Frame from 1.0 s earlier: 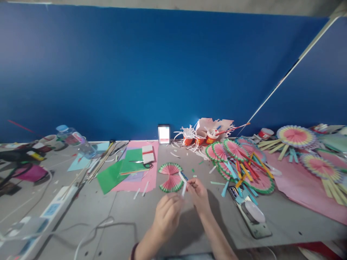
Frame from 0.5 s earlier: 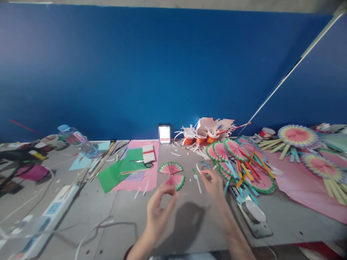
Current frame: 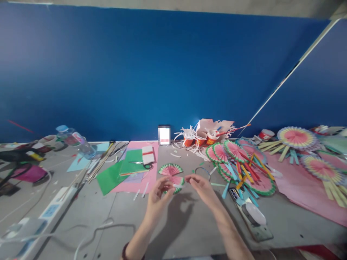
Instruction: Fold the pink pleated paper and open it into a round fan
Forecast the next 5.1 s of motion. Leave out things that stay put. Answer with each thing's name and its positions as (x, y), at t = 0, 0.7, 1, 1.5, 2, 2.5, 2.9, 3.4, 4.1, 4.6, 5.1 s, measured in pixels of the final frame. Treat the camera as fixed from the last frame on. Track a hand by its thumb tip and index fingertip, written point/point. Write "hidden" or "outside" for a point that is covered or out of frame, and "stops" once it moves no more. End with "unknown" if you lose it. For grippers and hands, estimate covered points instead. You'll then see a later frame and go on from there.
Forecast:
pink and green pleated paper fan: (171, 176) (171, 176) (174, 178) (175, 173) (176, 166) (176, 161) (178, 161) (180, 163) (177, 168) (174, 166) (171, 158)
white strip of tape: (178, 186) (190, 177) (191, 160) (189, 155) (197, 139) (198, 135) (195, 134) (185, 135) (187, 136) (191, 136) (186, 144)
left hand: (173, 188)/(170, 179) (167, 176)/(164, 168) (175, 173)/(164, 163) (173, 174)/(173, 164) (179, 165)/(177, 154) (180, 163)/(178, 147) (181, 161)/(178, 146) (184, 163)/(187, 161) (149, 151)/(151, 152) (175, 161)/(177, 163) (176, 154)/(176, 156)
right hand: (189, 180)/(185, 179) (193, 181)/(193, 181) (190, 171)/(191, 161) (186, 174)/(190, 156) (185, 156)/(198, 140) (183, 147)/(199, 134) (180, 150)/(196, 135) (179, 153)/(185, 136) (176, 156)/(187, 136) (178, 155)/(191, 133) (188, 145)/(188, 145)

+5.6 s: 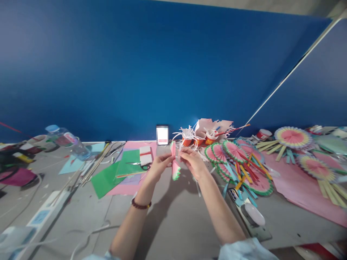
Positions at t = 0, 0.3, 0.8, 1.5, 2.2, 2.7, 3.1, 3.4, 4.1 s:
left hand: (177, 156)/(177, 155) (177, 158)/(179, 155) (176, 157)/(178, 155) (176, 159)/(178, 157) (177, 159)/(177, 158) (176, 161)/(177, 161) (176, 161)/(178, 162) (177, 162)/(178, 163) (177, 164)/(180, 167)

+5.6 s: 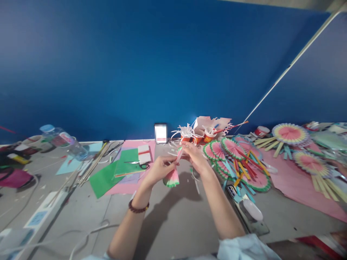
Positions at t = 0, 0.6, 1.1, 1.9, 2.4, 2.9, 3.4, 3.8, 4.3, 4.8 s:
pink and green pleated paper fan: (175, 167) (177, 165) (174, 159) (170, 159) (170, 159) (171, 159) (170, 158) (169, 158) (173, 161) (174, 155)
left hand: (177, 163)/(181, 166) (179, 161)/(180, 166) (176, 157)/(178, 160) (173, 156)/(174, 162) (173, 156)/(175, 159) (172, 157)/(173, 163) (172, 157)/(173, 161) (171, 154)/(173, 157) (173, 158)/(176, 162) unknown
right hand: (182, 146)/(181, 143) (186, 146)/(188, 141) (185, 147)/(186, 139) (175, 155)/(168, 154) (174, 156)/(168, 155) (173, 157)/(168, 157) (187, 146)/(186, 146) (197, 146)/(195, 147) (186, 149)/(183, 141) (183, 151)/(182, 148)

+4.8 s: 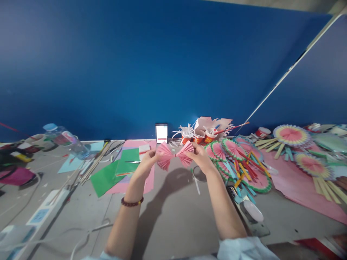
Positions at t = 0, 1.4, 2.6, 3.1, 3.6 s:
pink and green pleated paper fan: (175, 155) (169, 154) (171, 162) (171, 168) (171, 164)
right hand: (184, 152)/(183, 148) (175, 154)/(175, 153) (177, 157)/(180, 155) (181, 165)/(177, 164) (183, 160)/(179, 162)

